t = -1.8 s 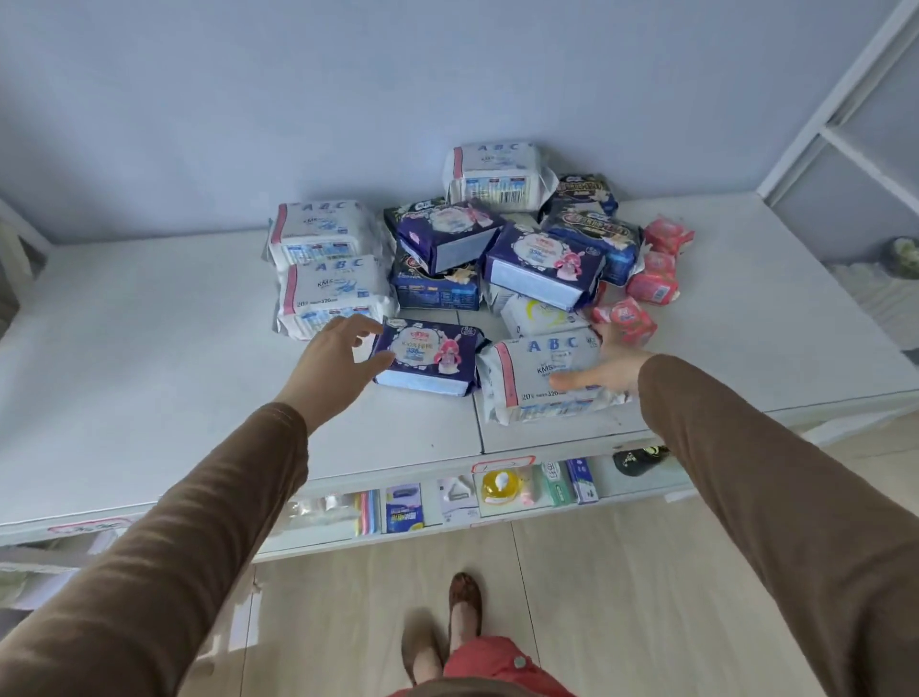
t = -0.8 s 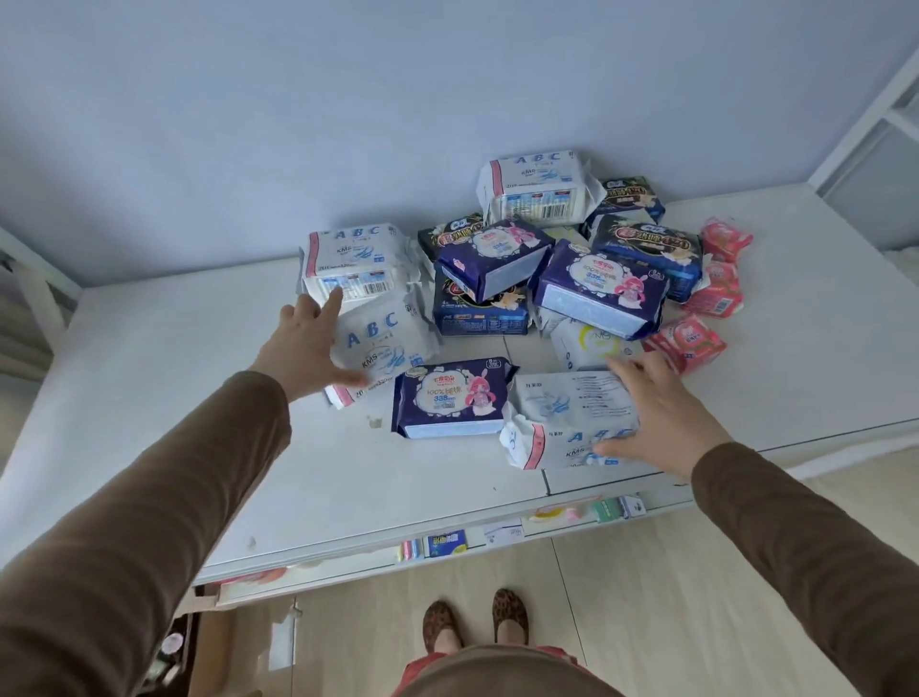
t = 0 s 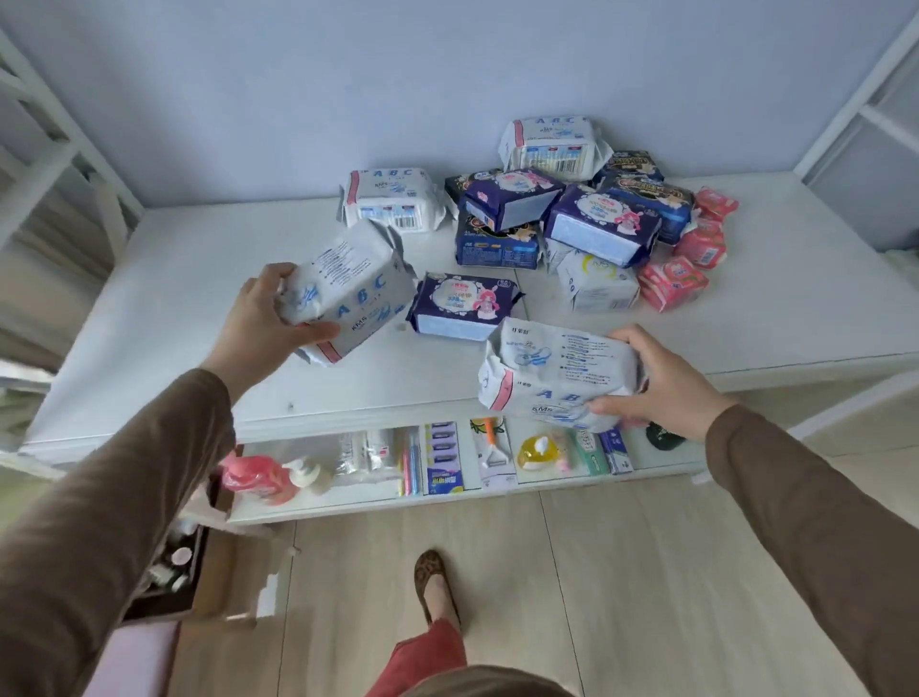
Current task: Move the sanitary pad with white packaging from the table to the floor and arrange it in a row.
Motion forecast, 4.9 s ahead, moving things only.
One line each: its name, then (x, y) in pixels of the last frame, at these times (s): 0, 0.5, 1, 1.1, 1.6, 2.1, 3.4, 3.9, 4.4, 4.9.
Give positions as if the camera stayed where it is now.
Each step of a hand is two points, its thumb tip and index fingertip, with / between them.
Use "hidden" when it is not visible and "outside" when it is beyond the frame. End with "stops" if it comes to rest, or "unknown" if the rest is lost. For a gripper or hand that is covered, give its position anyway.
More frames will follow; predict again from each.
white ABC sanitary pad pack: (560, 374) (498, 633) (377, 670) (372, 667) (375, 627) (373, 580) (370, 562) stops
white ABC sanitary pad pack: (346, 292) (272, 584) (269, 622) (286, 619) (353, 561) (372, 535) stops
left hand: (335, 331)/(305, 278) (259, 628)/(232, 545) (257, 657)/(242, 607) (277, 648)/(265, 598) (345, 577)/(338, 545) (355, 544)/(357, 511) (334, 636)/(337, 596) (350, 510)/(349, 455) (369, 296)/(361, 253) (381, 188)/(361, 161)
right hand: (588, 411)/(601, 355) (537, 660)/(538, 569) outside/(418, 654) (395, 695)/(409, 647) (391, 644)/(401, 612) (391, 594)/(394, 566) (405, 625)/(408, 590) (428, 491)/(436, 447) (473, 281)/(484, 247) (550, 126)/(566, 119)

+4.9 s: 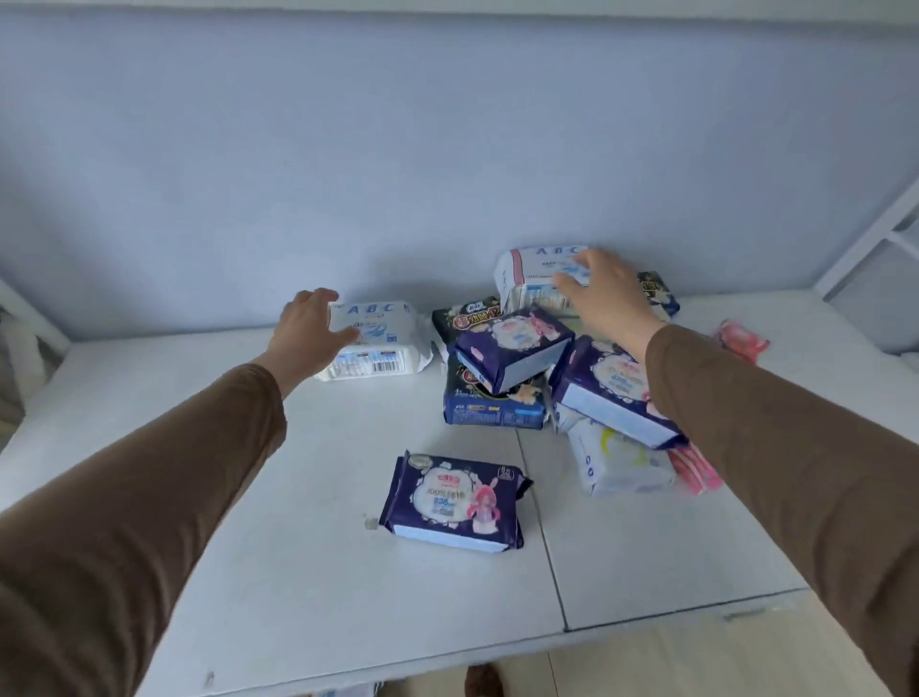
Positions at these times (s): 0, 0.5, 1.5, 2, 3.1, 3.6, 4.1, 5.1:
white ABC sanitary pad pack: (373, 339) (370, 341) (373, 364) (372, 361) (360, 356) (240, 424) outside outside
white ABC sanitary pad pack: (546, 279) (553, 283) (504, 287) (476, 292) (482, 298) (437, 426) outside outside
left hand: (356, 334)/(334, 300) (358, 352)/(344, 284) (364, 384)/(345, 313) (366, 382)/(346, 312) (349, 378)/(327, 331) (207, 471)/(175, 391) outside outside
right hand: (558, 275)/(574, 261) (558, 274)/(595, 268) (523, 292)/(530, 285) (513, 292)/(514, 286) (495, 305)/(494, 287) (441, 480)/(468, 392) outside outside

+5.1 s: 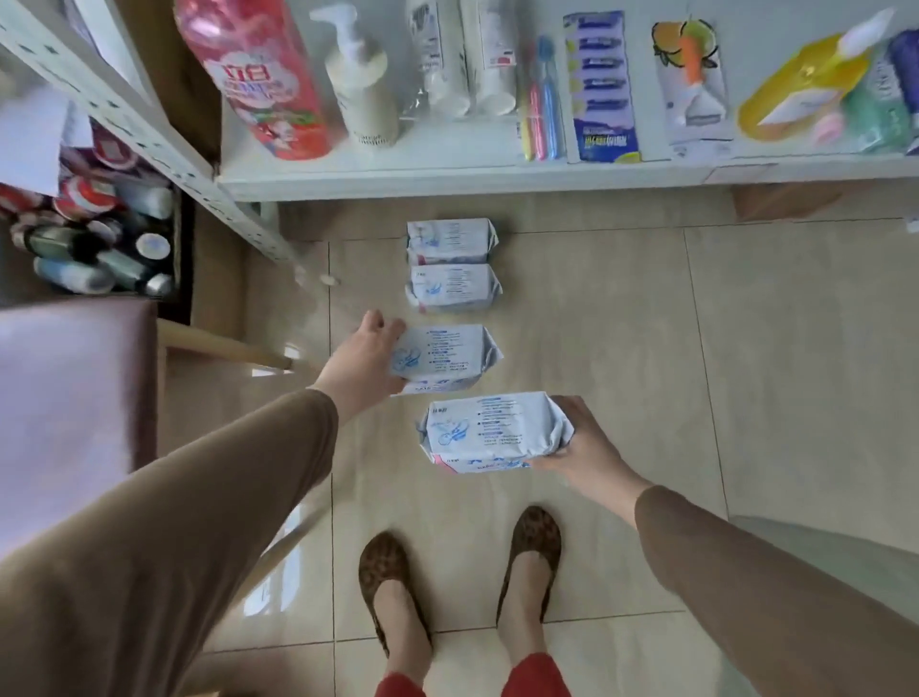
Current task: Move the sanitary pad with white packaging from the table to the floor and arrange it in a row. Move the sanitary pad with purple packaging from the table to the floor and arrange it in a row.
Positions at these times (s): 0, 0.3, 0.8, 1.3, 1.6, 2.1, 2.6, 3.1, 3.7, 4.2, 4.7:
white ABC sanitary pad pack: (442, 358) (460, 336) (459, 320) stops
white ABC sanitary pad pack: (494, 431) (475, 397) (457, 370) (460, 362) stops
left hand: (403, 383)/(400, 328) (427, 357)/(425, 314) (436, 345)/(430, 300) (414, 351)/(407, 320) (450, 371)/(437, 331) outside unknown
right hand: (530, 465)/(537, 428) (501, 419)/(505, 380) (479, 387)/(484, 355) (491, 392)/(519, 352) (561, 390)/(573, 343) outside unknown

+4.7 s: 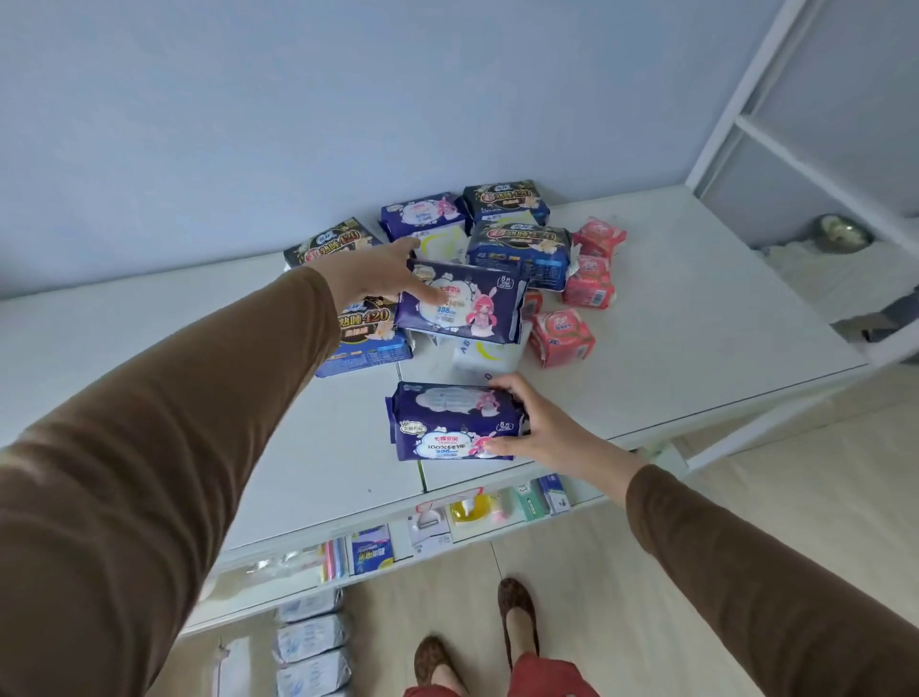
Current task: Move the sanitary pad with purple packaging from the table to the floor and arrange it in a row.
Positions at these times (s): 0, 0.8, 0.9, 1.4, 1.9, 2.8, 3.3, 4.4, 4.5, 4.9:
purple sanitary pad pack: (457, 421) (523, 671) outside outside outside (377, 616) stops
purple sanitary pad pack: (461, 300) (443, 597) (436, 657) outside (360, 660) (374, 586) stops
left hand: (446, 301)/(424, 246) (412, 623)/(384, 568) (400, 685)/(375, 621) outside (344, 671)/(337, 645) (355, 598)/(352, 577) (346, 617)/(346, 587) outside/(369, 644) (412, 674)/(391, 602) (479, 481)/(448, 426)
right hand: (483, 447)/(486, 391) outside/(547, 628) outside/(547, 674) outside outside/(417, 693) (398, 621)/(393, 598) (400, 630)/(406, 598) outside/(481, 633) (497, 671)/(506, 598) (554, 466)/(555, 410)

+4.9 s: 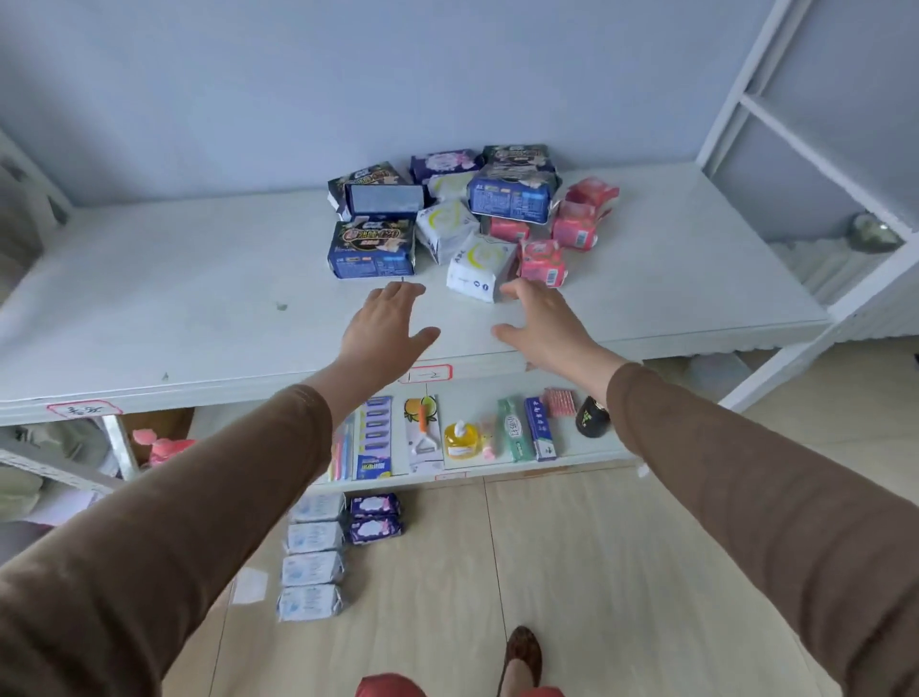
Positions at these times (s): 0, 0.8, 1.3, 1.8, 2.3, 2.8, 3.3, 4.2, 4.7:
purple sanitary pad pack: (385, 200) (385, 200) (385, 200) (385, 200) (385, 200) (376, 209) (365, 212) (439, 396) (365, 588)
purple sanitary pad pack: (445, 164) (445, 164) (445, 164) (450, 165) (441, 150) (365, 125) (332, 150) (320, 363) (273, 554)
left hand: (435, 325)/(419, 286) (416, 195)/(408, 168) (418, 157)/(409, 141) (435, 168)/(421, 156) (435, 165)/(423, 139) (359, 142)/(337, 115) (323, 170)/(296, 142) (284, 383)/(271, 349) (249, 575)/(251, 539)
right hand: (495, 325)/(505, 289) (509, 169)/(518, 158) (511, 144)/(515, 139) (517, 162)/(514, 153) (452, 149)/(456, 161) (377, 196)/(411, 195) (378, 225)/(393, 196) (456, 405)/(461, 372) (386, 604)/(400, 565)

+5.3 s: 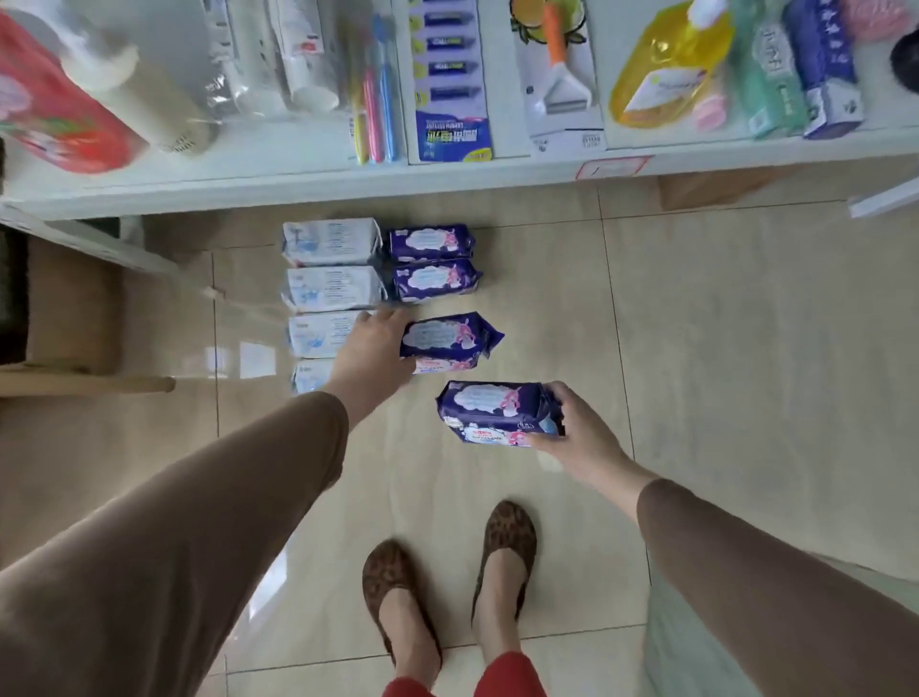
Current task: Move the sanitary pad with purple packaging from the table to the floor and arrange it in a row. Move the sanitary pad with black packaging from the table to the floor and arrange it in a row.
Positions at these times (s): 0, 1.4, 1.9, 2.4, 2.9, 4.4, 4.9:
purple sanitary pad pack: (500, 412) (446, 353) (446, 353) (446, 353) (446, 353) hidden hidden
purple sanitary pad pack: (448, 342) (444, 313) stops
left hand: (409, 361)/(411, 320) (394, 360)/(397, 330) (448, 300)/(445, 218) unknown
right hand: (527, 439)/(530, 399) (487, 373)/(488, 340) (724, 330)/(725, 230) unknown

